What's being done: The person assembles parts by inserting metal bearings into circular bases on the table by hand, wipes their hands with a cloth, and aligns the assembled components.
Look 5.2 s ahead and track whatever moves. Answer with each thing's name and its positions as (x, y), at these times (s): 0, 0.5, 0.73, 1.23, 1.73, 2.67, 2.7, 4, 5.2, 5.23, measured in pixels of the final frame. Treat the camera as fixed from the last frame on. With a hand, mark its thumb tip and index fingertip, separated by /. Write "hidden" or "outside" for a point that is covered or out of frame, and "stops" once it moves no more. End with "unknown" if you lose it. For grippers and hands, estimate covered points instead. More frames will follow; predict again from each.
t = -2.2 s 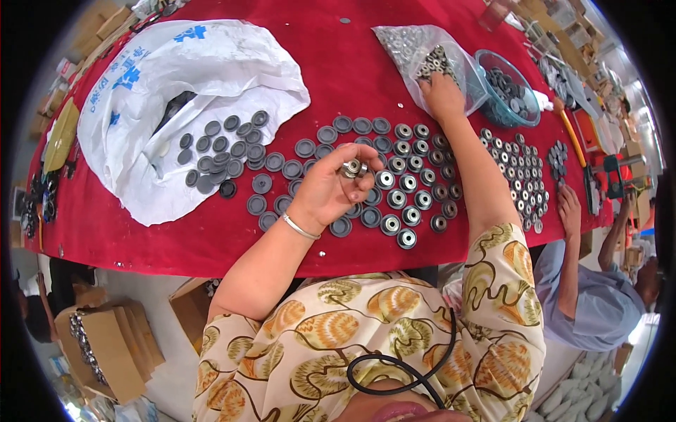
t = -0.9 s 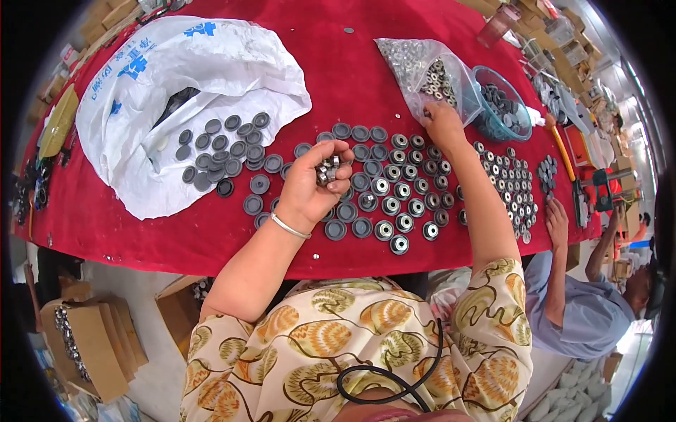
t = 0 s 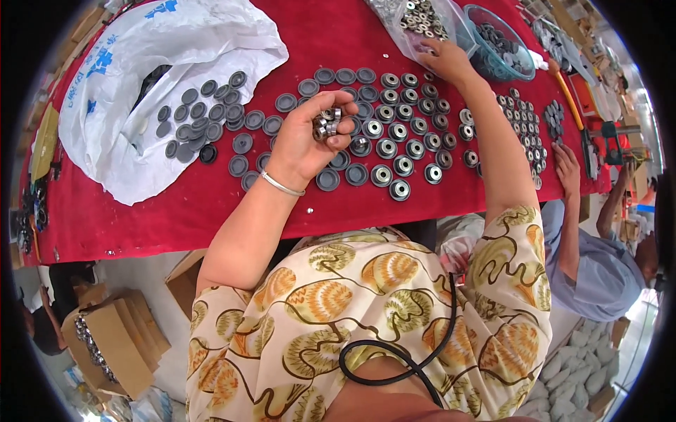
handful of metal bearings: (326, 123) (322, 115) (328, 116) (338, 119) (318, 111) (324, 102) (318, 103) (319, 107) stops
small silver bearing: hidden hidden hidden hidden hidden (399, 62) (392, 72) (367, 103) (362, 110) (362, 110)
left hand: (330, 93)/(348, 97) (327, 87)/(344, 89) (332, 88)/(350, 90) (333, 86)/(358, 94) (311, 79)/(339, 82) (310, 75)/(333, 81) stops
right hand: (421, 54)/(422, 43) (409, 49)/(404, 40) (429, 50)/(426, 39) (408, 58)/(413, 52) (432, 69)/(432, 67) (384, 70)/(378, 54) (387, 78)/(382, 62) (386, 98)/(370, 91) (380, 148)/(365, 134) (380, 148)/(366, 134)

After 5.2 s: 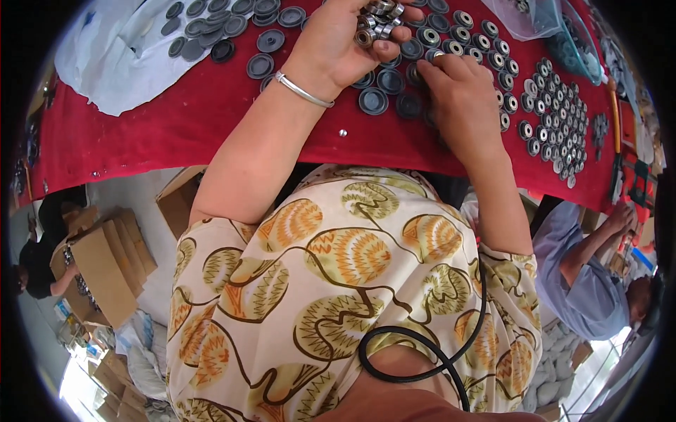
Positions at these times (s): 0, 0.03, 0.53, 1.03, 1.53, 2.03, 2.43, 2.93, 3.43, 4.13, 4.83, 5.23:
handful of metal bearings: (379, 22) (381, 22) (383, 29) (385, 33) (382, 31) (372, 19) (368, 18) (375, 23) (389, 42) (370, 28) (376, 34) (387, 37)
small silver bearing: hidden hidden hidden hidden (450, 22) (422, 45) (407, 43) stops
left hand: outside outside outside/(411, 1) (388, 1)/(417, 13) outside/(413, 9) outside outside outside (397, 8)/(421, 21) outside (378, 0)/(407, 8) outside/(414, 16)
right hand: (436, 85)/(424, 65) (436, 85)/(424, 65) (437, 98)/(427, 71) (430, 85)/(415, 63) (445, 36)/(448, 11) (429, 55)/(421, 34) (431, 74)/(412, 49) (427, 65)/(407, 44) (423, 33)/(420, 12) (447, 26)/(449, 17) (456, 42)/(440, 25) (419, 25)/(404, 3)

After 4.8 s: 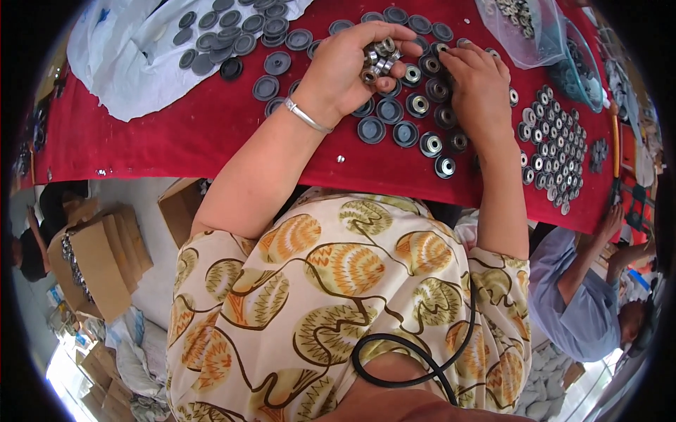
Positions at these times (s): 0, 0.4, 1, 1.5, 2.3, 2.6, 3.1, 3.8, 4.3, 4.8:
handful of metal bearings: (379, 60) (389, 63) (375, 57) (376, 61) (380, 65) (373, 53) (373, 48) (383, 60) (370, 50) (367, 48)
small silver bearing: hidden hidden (452, 26) (443, 29) (437, 29) (438, 28) (438, 26) (443, 31) stops
left hand: (383, 26)/(411, 34) (389, 21)/(417, 43) (369, 9)/(407, 29) (368, 13)/(406, 35) (372, 14)/(411, 39) (366, 8)/(402, 30) (361, 2)/(399, 23) (391, 9)/(419, 37) (359, 2)/(394, 19) (349, 0)/(388, 16)
right hand: (457, 69)/(443, 51) (420, 54)/(408, 31) (451, 29)/(454, 16) (444, 32)/(443, 17) (458, 54)/(443, 29) (460, 48)/(443, 24) (443, 48)/(433, 25) (404, 60)/(394, 33) (436, 18)/(437, 8) (425, 23)/(423, 14)

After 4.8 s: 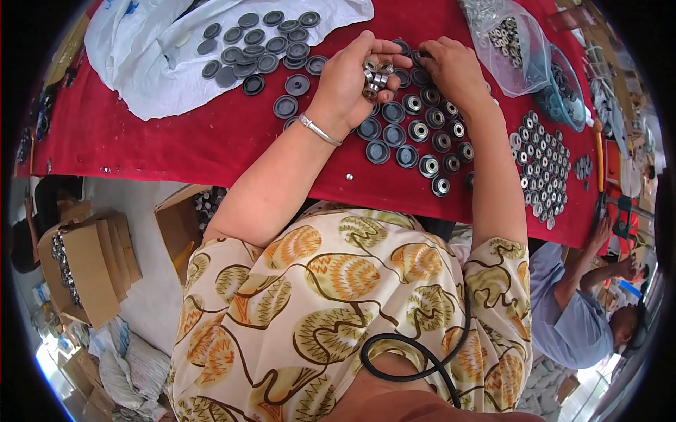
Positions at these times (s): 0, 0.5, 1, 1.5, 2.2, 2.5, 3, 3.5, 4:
handful of metal bearings: (376, 77) (373, 76) (370, 73) (374, 70) (348, 61) (349, 62) (350, 64) (365, 64) (388, 73)
small silver bearing: hidden hidden hidden (394, 58) (405, 42) (399, 46) stops
left hand: (365, 33)/(396, 49) (363, 31)/(396, 47) (359, 29)/(392, 45) (360, 31)/(394, 48) (333, 23)/(362, 27) (337, 27)/(362, 28) (338, 25)/(365, 29) (352, 29)/(385, 40) (372, 33)/(411, 47)
right hand: (425, 56)/(423, 47) (434, 56)/(429, 44) (418, 73)/(408, 51) (407, 59)/(399, 43) (408, 42)/(413, 36) (405, 52)/(405, 44) (411, 65)/(401, 42) (377, 79)/(374, 59) (412, 78)/(405, 57)

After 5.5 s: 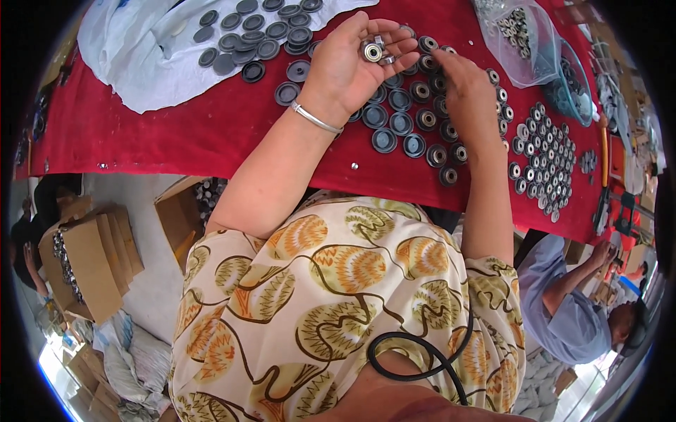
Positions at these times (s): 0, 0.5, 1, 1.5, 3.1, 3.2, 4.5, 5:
handful of metal bearings: (375, 51) (375, 47) (374, 47) (358, 35) (363, 28) (353, 26) (345, 21) (361, 35)
small silver bearing: hidden hidden (410, 55) (406, 60) hidden hidden (402, 67) (402, 67)
left hand: (361, 16)/(396, 27) (354, 13)/(389, 23) (349, 15)/(389, 25) (331, 6)/(367, 12) outside/(376, 3) outside/(369, 2) outside (331, 3)/(378, 7)
right hand: (450, 71)/(438, 52) (445, 77)/(431, 54) (416, 61)/(416, 39) (424, 56)/(417, 43) (385, 47)/(385, 31) (386, 45)/(386, 30) (423, 28)/(413, 10) (392, 38)/(382, 21)

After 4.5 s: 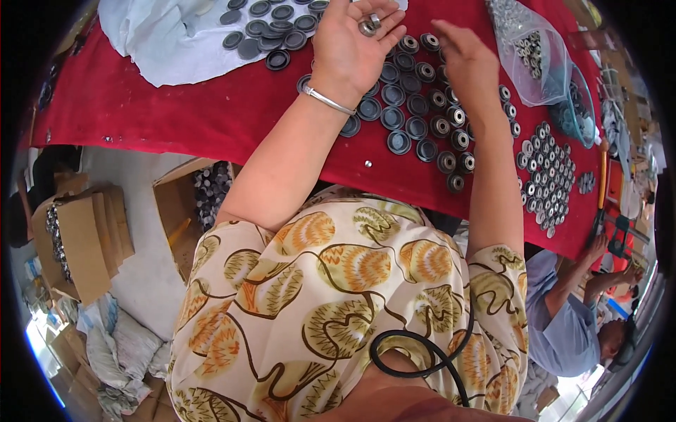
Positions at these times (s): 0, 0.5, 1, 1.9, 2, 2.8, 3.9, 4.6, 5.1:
handful of metal bearings: (370, 24) (383, 39) (357, 28) (358, 29) (359, 29) (368, 28) hidden hidden hidden
left hand: outside (357, 5)/(402, 14) outside/(374, 3) outside/(379, 3) outside outside outside/(398, 7) outside/(392, 6) (274, 90)/(288, 86)
right hand: (442, 39)/(434, 21) (413, 46)/(405, 28) (407, 55)/(396, 37) (419, 77)/(403, 61) (412, 76)/(400, 62) (411, 55)/(404, 42) (426, 80)/(422, 65) (397, 98)/(395, 86) (467, 91)/(462, 70)

